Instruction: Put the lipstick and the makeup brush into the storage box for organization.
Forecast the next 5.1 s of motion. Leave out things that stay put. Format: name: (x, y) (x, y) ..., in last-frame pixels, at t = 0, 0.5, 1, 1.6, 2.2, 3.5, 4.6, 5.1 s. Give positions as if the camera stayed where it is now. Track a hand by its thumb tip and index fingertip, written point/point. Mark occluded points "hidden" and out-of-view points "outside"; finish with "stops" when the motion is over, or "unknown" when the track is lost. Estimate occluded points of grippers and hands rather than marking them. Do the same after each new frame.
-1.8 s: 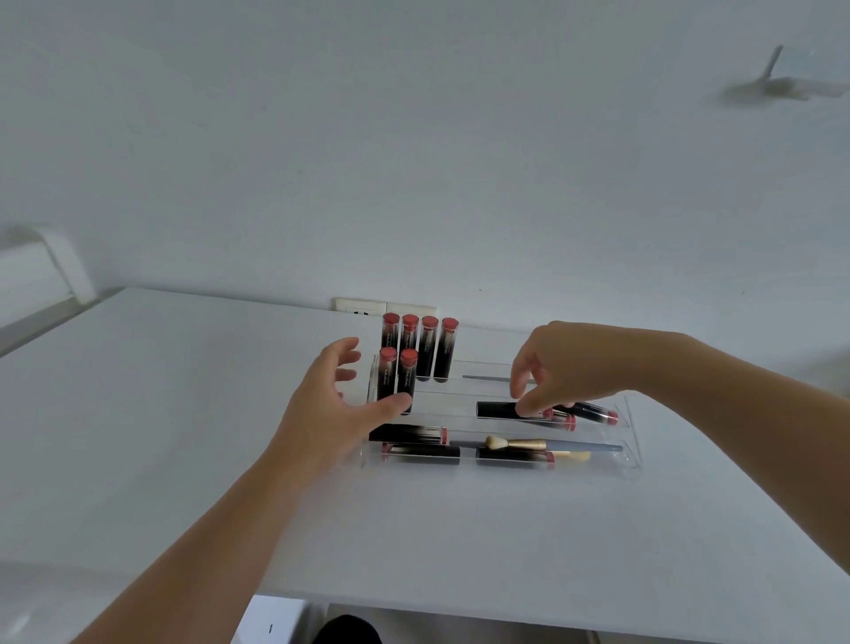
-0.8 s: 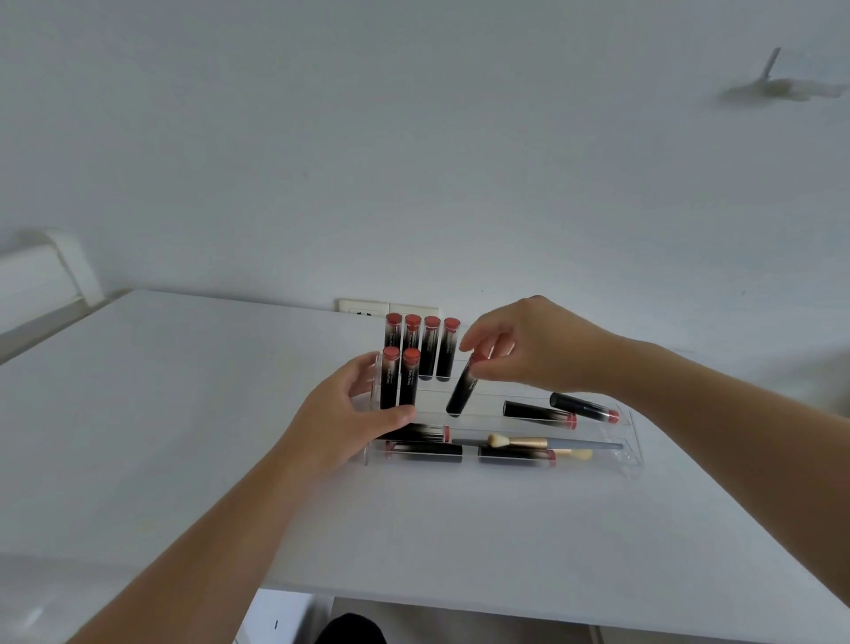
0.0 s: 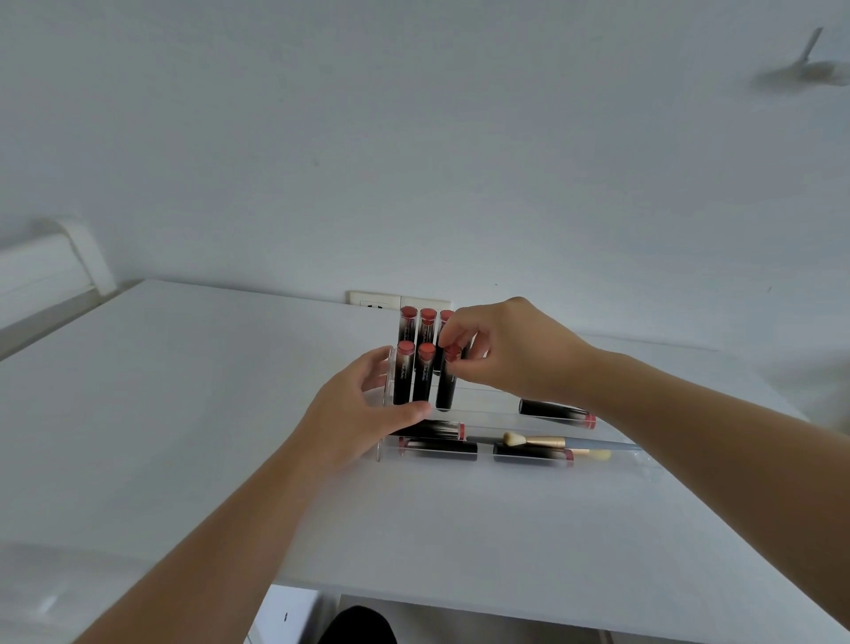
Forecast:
black lipstick with red cap: (608, 410) (608, 410) (608, 410) (608, 410) hidden (576, 369) (534, 350) (487, 375)
right hand: (455, 361)/(444, 354) (448, 363)/(442, 348) (449, 363)/(440, 346) (483, 355)/(489, 337) (574, 410)/(574, 411) (582, 345)/(602, 339) (528, 374)/(524, 363) (480, 398)/(486, 389)

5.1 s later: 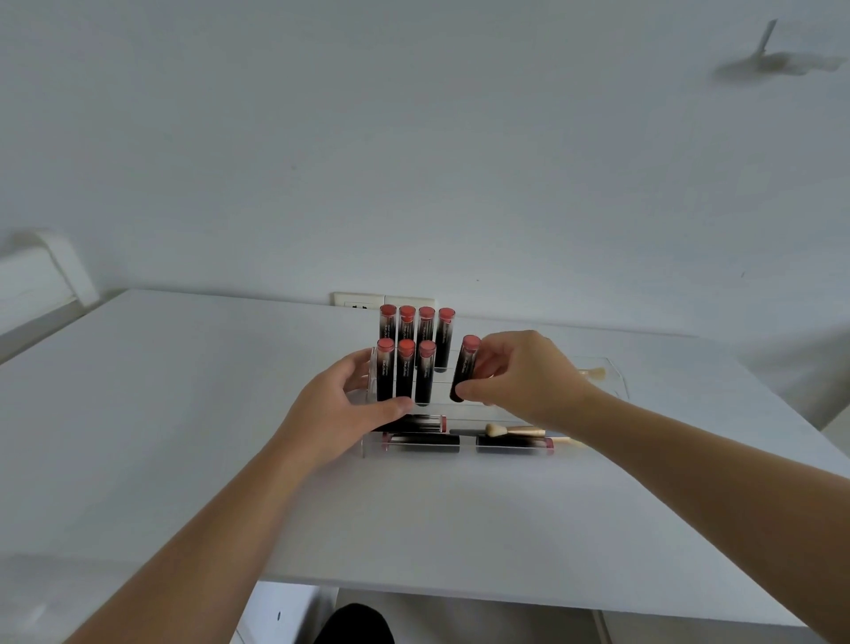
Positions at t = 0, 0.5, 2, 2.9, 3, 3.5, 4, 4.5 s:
black lipstick with red cap: (465, 368) (451, 374) (444, 374) stops
left hand: (409, 404)/(388, 358) (411, 403)/(387, 350) (413, 404)/(391, 350) (412, 403)/(389, 349) (411, 402)/(388, 350) (390, 384)/(354, 338) (393, 429)/(404, 414) (418, 421)/(422, 407)
right hand: (459, 391)/(465, 382) (447, 396)/(453, 387) (445, 372)/(444, 366) (447, 366)/(453, 346) (468, 361)/(474, 347) (536, 392)/(538, 398) (445, 423)/(447, 424) (444, 439)/(448, 430)

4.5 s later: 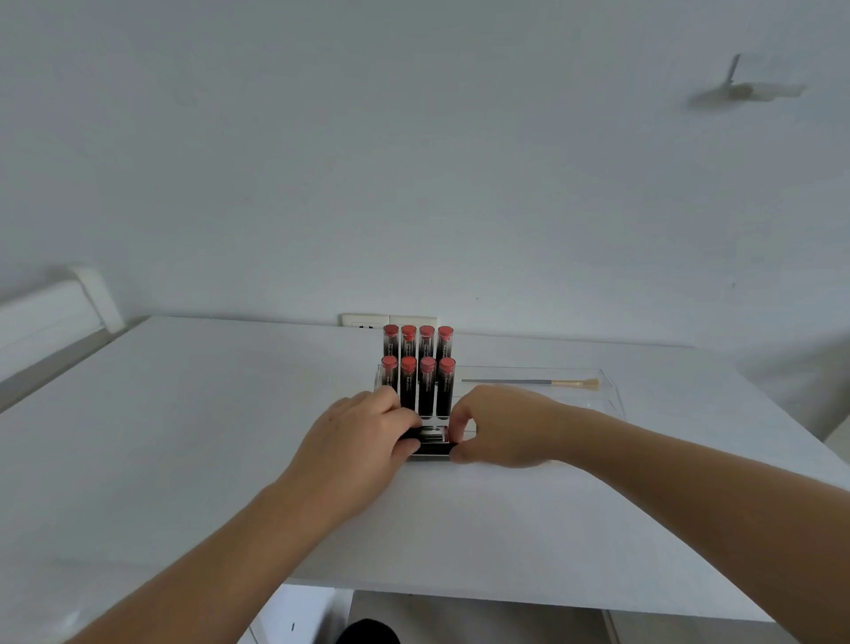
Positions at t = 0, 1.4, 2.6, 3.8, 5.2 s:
black lipstick with red cap: (420, 433) (391, 403) (386, 409) (393, 423) (386, 421)
black lipstick with red cap: (428, 450) (428, 450) (409, 449) (424, 427) (416, 428)
left hand: (421, 433)/(425, 419) (391, 404)/(405, 366) (391, 427)/(397, 383) (393, 438)/(405, 398) (387, 438)/(391, 383)
right hand: (446, 449)/(450, 441) (425, 445)/(424, 430) (402, 449)/(419, 440) (406, 429)/(414, 426) (428, 415)/(411, 396)

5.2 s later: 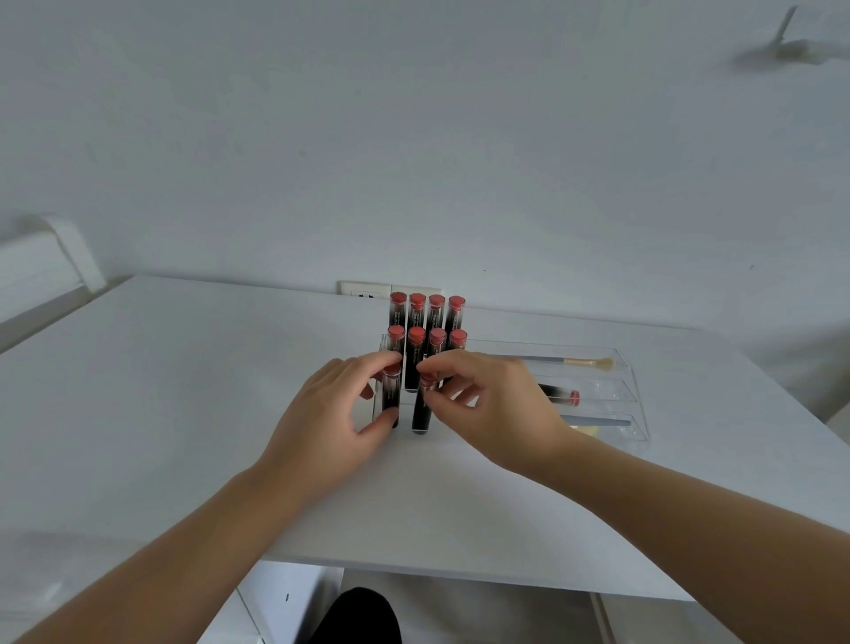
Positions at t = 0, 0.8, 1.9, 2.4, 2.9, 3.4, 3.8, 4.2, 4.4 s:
black lipstick with red cap: hidden (532, 435) (532, 435) (532, 435) (532, 435) (547, 438) stops
left hand: (391, 412)/(397, 355) (392, 411)/(394, 358) (391, 415)/(391, 355) (398, 417)/(379, 373) (418, 432)/(370, 339) (421, 434)/(401, 352) stops
right hand: (436, 389)/(418, 369) (420, 390)/(405, 371) (413, 397)/(408, 353) (496, 399)/(490, 402) (500, 412)/(465, 426) (520, 421)/(495, 439) (544, 390)/(552, 382) (558, 395)/(565, 398) (559, 397)/(566, 394)

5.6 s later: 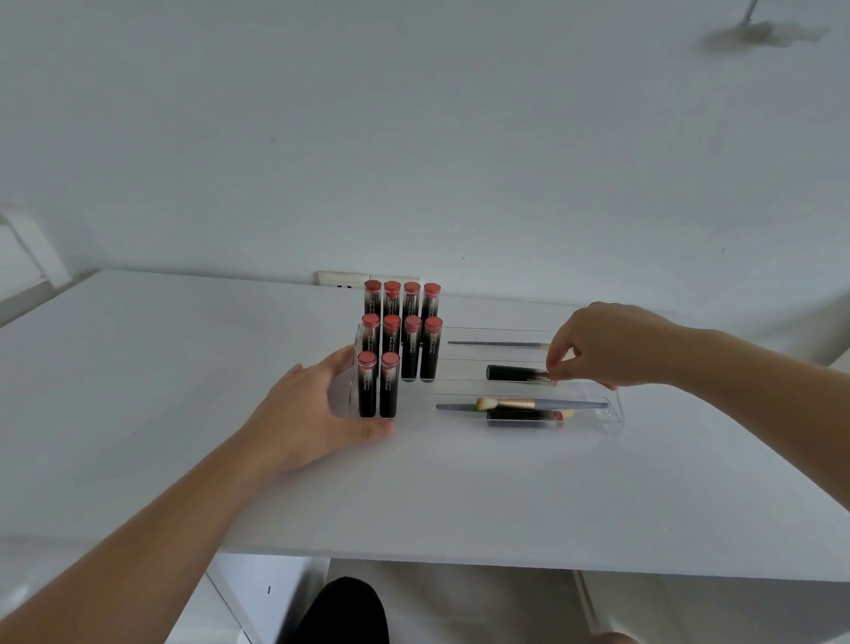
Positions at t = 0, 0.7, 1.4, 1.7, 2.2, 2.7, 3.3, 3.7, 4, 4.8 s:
black lipstick with red cap: (522, 374) (521, 373) (519, 378) (523, 376) (527, 371) (543, 353) (523, 354) (491, 378) (498, 374) (436, 380)
right hand: (543, 370)/(556, 377) (541, 365)/(546, 367) (526, 360)/(473, 347) (534, 362)/(468, 356) (540, 364)/(491, 353) (559, 350)/(564, 336) (542, 356)/(548, 367) (502, 392)/(471, 391) (500, 373)/(463, 375) (436, 388)/(432, 370)

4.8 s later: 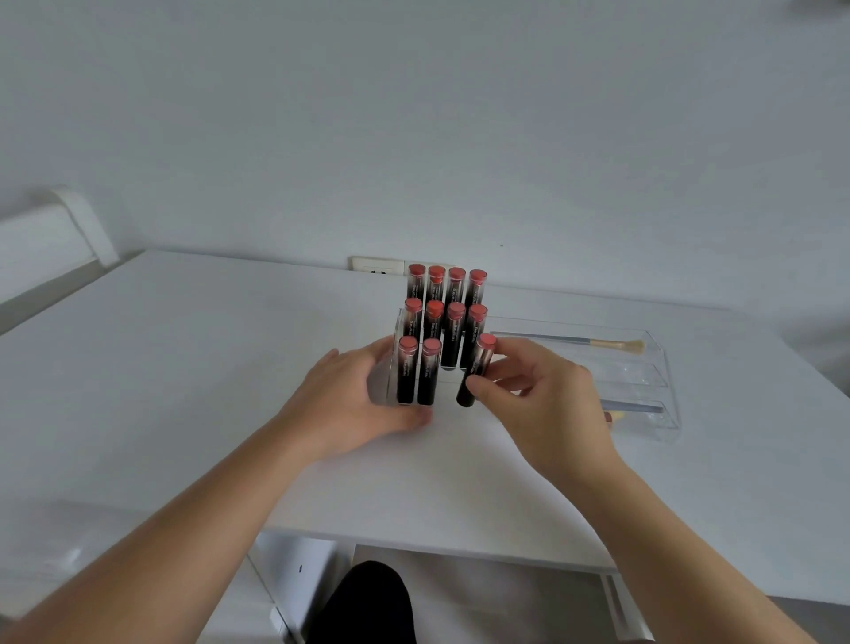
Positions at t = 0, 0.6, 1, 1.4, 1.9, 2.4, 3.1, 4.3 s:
black lipstick with red cap: (477, 370) (461, 378) (455, 376) stops
gray and gold makeup brush: (590, 402) (590, 402) (590, 402) (590, 402) (590, 402) (590, 402) (590, 402) (563, 396)
right hand: (476, 378)/(473, 360) (461, 390)/(456, 358) (457, 385)/(453, 374) (453, 381)/(452, 365) (454, 380)/(452, 362) (455, 380)/(453, 361) (447, 380)/(448, 360) (545, 386)/(552, 392)

